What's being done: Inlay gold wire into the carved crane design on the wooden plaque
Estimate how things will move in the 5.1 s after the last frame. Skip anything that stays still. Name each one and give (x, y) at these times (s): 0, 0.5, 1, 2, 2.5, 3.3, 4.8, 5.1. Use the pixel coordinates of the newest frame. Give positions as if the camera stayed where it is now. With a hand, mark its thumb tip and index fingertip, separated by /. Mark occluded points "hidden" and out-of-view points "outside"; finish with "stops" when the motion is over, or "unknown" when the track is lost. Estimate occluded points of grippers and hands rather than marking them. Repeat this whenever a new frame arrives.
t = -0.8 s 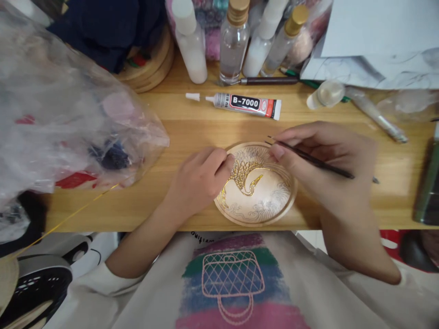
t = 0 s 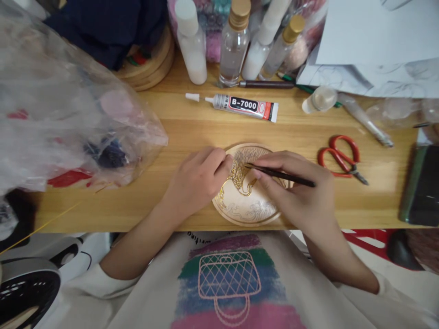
black tweezers: (281, 175) (272, 172) (268, 172) (265, 178) (265, 179) (263, 179) (306, 185) (302, 197)
round wooden crane plaque: (249, 183) (248, 183) (248, 182) (249, 183) (250, 185) (250, 185) (245, 187) (239, 188)
long gold wire: (75, 206) (77, 204) (77, 200) (96, 218) (105, 250) (118, 254) hidden (17, 216)
left hand: (226, 162)/(226, 164) (225, 162)/(226, 166) (225, 161)/(226, 166) (221, 166)/(221, 172) (222, 175)/(223, 175) (220, 183)/(226, 176) (223, 165)/(230, 165) (222, 166)/(227, 166)
right hand: (254, 173)/(252, 168) (247, 170)/(244, 167) (246, 170)/(242, 167) (247, 172)/(241, 170) (245, 170)/(241, 170) (245, 171)/(240, 170) (280, 180)/(282, 178) (275, 190)/(275, 188)

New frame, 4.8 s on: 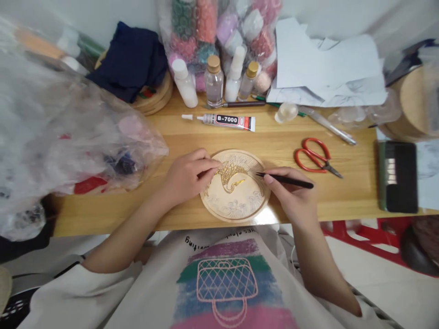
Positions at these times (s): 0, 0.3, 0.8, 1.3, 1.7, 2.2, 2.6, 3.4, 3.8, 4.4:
black tweezers: (284, 179) (282, 190) (286, 174) (283, 169) (282, 169) (282, 170) (281, 169) (258, 172) (254, 172) (253, 173)
long gold wire: hidden (61, 205) (107, 220) (116, 217) stops
right hand: (263, 177)/(264, 175) (260, 187)/(260, 184) (263, 169)/(264, 167) (261, 163)/(262, 161) (261, 163)/(263, 162) (260, 164)/(262, 162) (260, 164)/(262, 161) (238, 171)/(236, 167) (236, 170)/(232, 168) (236, 171)/(231, 168)

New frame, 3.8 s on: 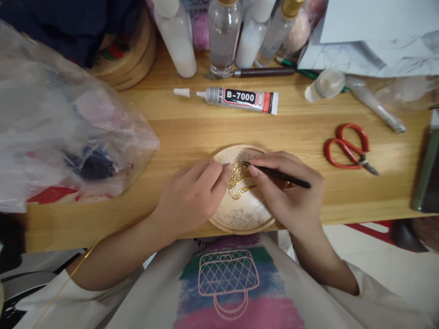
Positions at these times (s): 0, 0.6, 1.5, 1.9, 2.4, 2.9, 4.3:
black tweezers: (278, 175) (276, 175) (275, 177) (275, 177) (275, 178) (275, 178) (270, 185)

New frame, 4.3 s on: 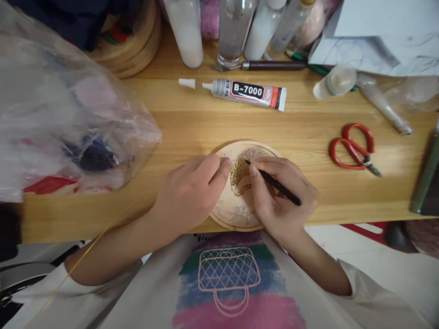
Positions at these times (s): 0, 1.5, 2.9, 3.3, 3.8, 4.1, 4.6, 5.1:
black tweezers: (274, 183) (275, 182) (284, 171) (282, 171) (281, 173) stops
long gold wire: (86, 252) (67, 246) (61, 250) (62, 249) (66, 245) (64, 245) (81, 233) (92, 246)
left hand: (224, 169)/(224, 168) (220, 172)/(231, 162) (222, 169)/(232, 163) (221, 170)/(232, 163) (223, 169)/(233, 163) (222, 173)/(233, 164) (223, 182)/(237, 170) (223, 180)/(234, 167)

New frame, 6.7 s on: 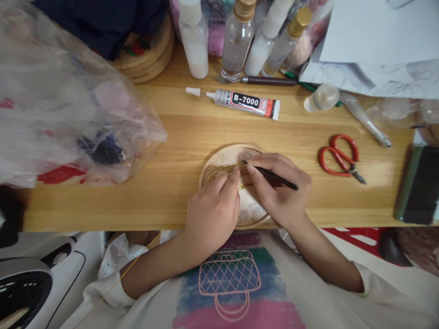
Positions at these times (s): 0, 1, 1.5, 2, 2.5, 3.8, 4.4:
black tweezers: (272, 175) (289, 178) (290, 181) stops
long gold wire: (134, 262) (92, 219) (62, 189) (87, 198) (90, 204) stops
left hand: (234, 186)/(239, 170) (220, 171)/(229, 164) (227, 166)/(236, 163) (225, 171)/(236, 167) (227, 174)/(241, 166) (229, 175)/(242, 166) (230, 175)/(242, 167)
right hand: (250, 169)/(247, 169) (266, 171)/(268, 167) (269, 170)/(273, 163) stops

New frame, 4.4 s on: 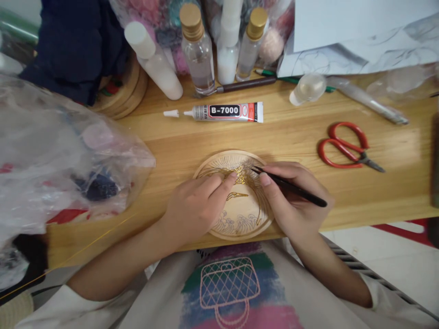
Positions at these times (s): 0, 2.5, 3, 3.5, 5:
black tweezers: (289, 186) hidden hidden (303, 168) (303, 168)
red-handled scissors: (347, 148) (296, 147) (336, 150) (382, 152) (310, 172)
long gold wire: (79, 249) (92, 245) (92, 242) (92, 246) hidden
right hand: (261, 179)/(261, 173) (316, 147)/(280, 147) unknown

